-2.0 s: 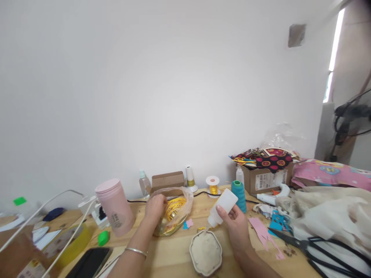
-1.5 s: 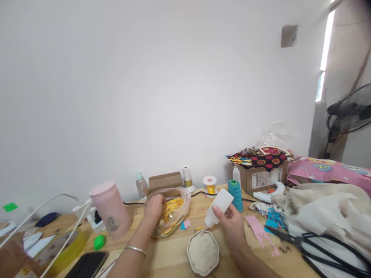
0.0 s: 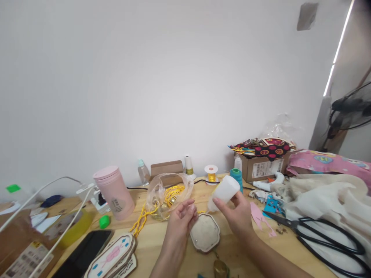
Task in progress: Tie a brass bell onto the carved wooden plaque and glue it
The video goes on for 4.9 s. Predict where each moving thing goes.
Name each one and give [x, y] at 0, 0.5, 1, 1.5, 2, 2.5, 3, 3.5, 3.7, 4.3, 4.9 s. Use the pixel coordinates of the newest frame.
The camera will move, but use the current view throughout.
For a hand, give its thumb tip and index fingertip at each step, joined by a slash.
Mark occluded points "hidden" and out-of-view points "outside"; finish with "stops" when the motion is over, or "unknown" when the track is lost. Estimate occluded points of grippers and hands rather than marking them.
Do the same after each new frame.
white plastic glue bottle: [223, 193] [217, 195] [214, 196] [213, 197] [213, 196] [224, 189] [226, 188] [234, 184] stops
left hand: [196, 205]/[193, 201] [200, 210]/[197, 206] [199, 214]/[204, 214] [202, 218]/[208, 222] [202, 217]/[208, 221] [204, 214]/[211, 209] [203, 212]/[208, 210] [203, 220]/[206, 214] [203, 221]/[204, 214] [206, 225]/[206, 214] [204, 222]/[204, 212]
right hand: [215, 198]/[219, 188] [210, 200]/[214, 190] [206, 204]/[211, 196] [205, 206]/[211, 200] [206, 205]/[211, 198] [217, 191]/[222, 182] [217, 190]/[223, 179] [228, 183]/[232, 178] stops

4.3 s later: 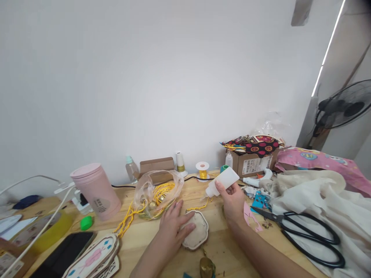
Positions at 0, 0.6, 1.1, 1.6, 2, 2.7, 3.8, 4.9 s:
white plastic glue bottle: [223, 181] [222, 182] [211, 190] [208, 190] [208, 190] [209, 190] [213, 188] [202, 195]
left hand: [193, 224]/[194, 212] [191, 220]/[193, 210] [152, 182]/[156, 189] [155, 192]/[159, 194] [159, 189]/[162, 191] [166, 188]/[162, 188] [165, 180]/[162, 175] [187, 214]/[190, 210]
right hand: [217, 180]/[221, 174] [216, 181]/[219, 176] [215, 183]/[208, 181] [212, 183]/[205, 183] [212, 183]/[205, 183] [210, 184]/[205, 184] [215, 182]/[210, 182] [195, 204]/[200, 194]

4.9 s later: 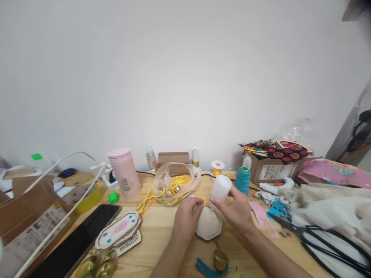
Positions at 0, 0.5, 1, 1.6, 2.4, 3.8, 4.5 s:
white plastic glue bottle: [220, 190] [219, 190] [224, 188] [237, 183] [239, 183] [232, 186] [232, 186]
left hand: [202, 205]/[205, 202] [202, 207]/[206, 205] [201, 206]/[205, 206] [212, 206]/[216, 205] [212, 217]/[214, 207] [174, 184]/[177, 188] [174, 184]/[176, 184]
right hand: [213, 197]/[217, 189] [211, 198]/[216, 189] [217, 193]/[222, 187] [228, 184]/[234, 180] [230, 183]/[236, 178] [229, 182]/[229, 181] [229, 182]/[229, 179]

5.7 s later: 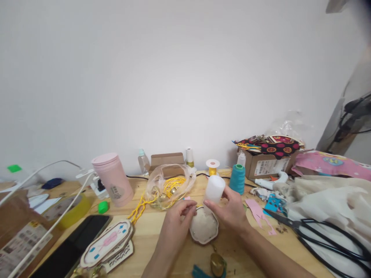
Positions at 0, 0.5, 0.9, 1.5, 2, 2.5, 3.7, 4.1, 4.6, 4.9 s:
white plastic glue bottle: [214, 191] [214, 192] [231, 184] [232, 184] [236, 182] stops
left hand: [195, 207]/[199, 204] [200, 215]/[205, 211] [201, 216]/[205, 210] [205, 211]/[210, 207] [204, 231]/[207, 220] [204, 238]/[206, 218] [203, 237]/[204, 212] unknown
right hand: [206, 199]/[212, 192] [206, 200]/[212, 192] [227, 182]/[229, 179] [227, 182]/[230, 179] [234, 179]/[233, 179] stops

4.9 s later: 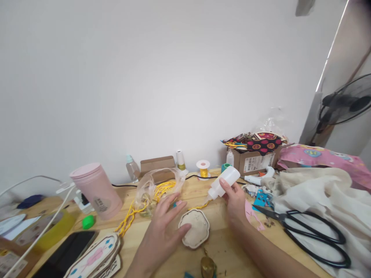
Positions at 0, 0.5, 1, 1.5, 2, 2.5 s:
white plastic glue bottle: [223, 183] [219, 194] [215, 191] [217, 177] [204, 178] [198, 169]
left hand: [186, 224]/[188, 203] [178, 209]/[180, 204] [171, 205]/[173, 199] [154, 204]/[158, 195] [157, 202]/[162, 195] [166, 203]/[170, 197]
right hand: [221, 179]/[221, 179] [222, 180]/[208, 184] [221, 179]/[207, 183] [218, 176]/[209, 176] [203, 177]/[197, 178] [185, 178]/[182, 177]

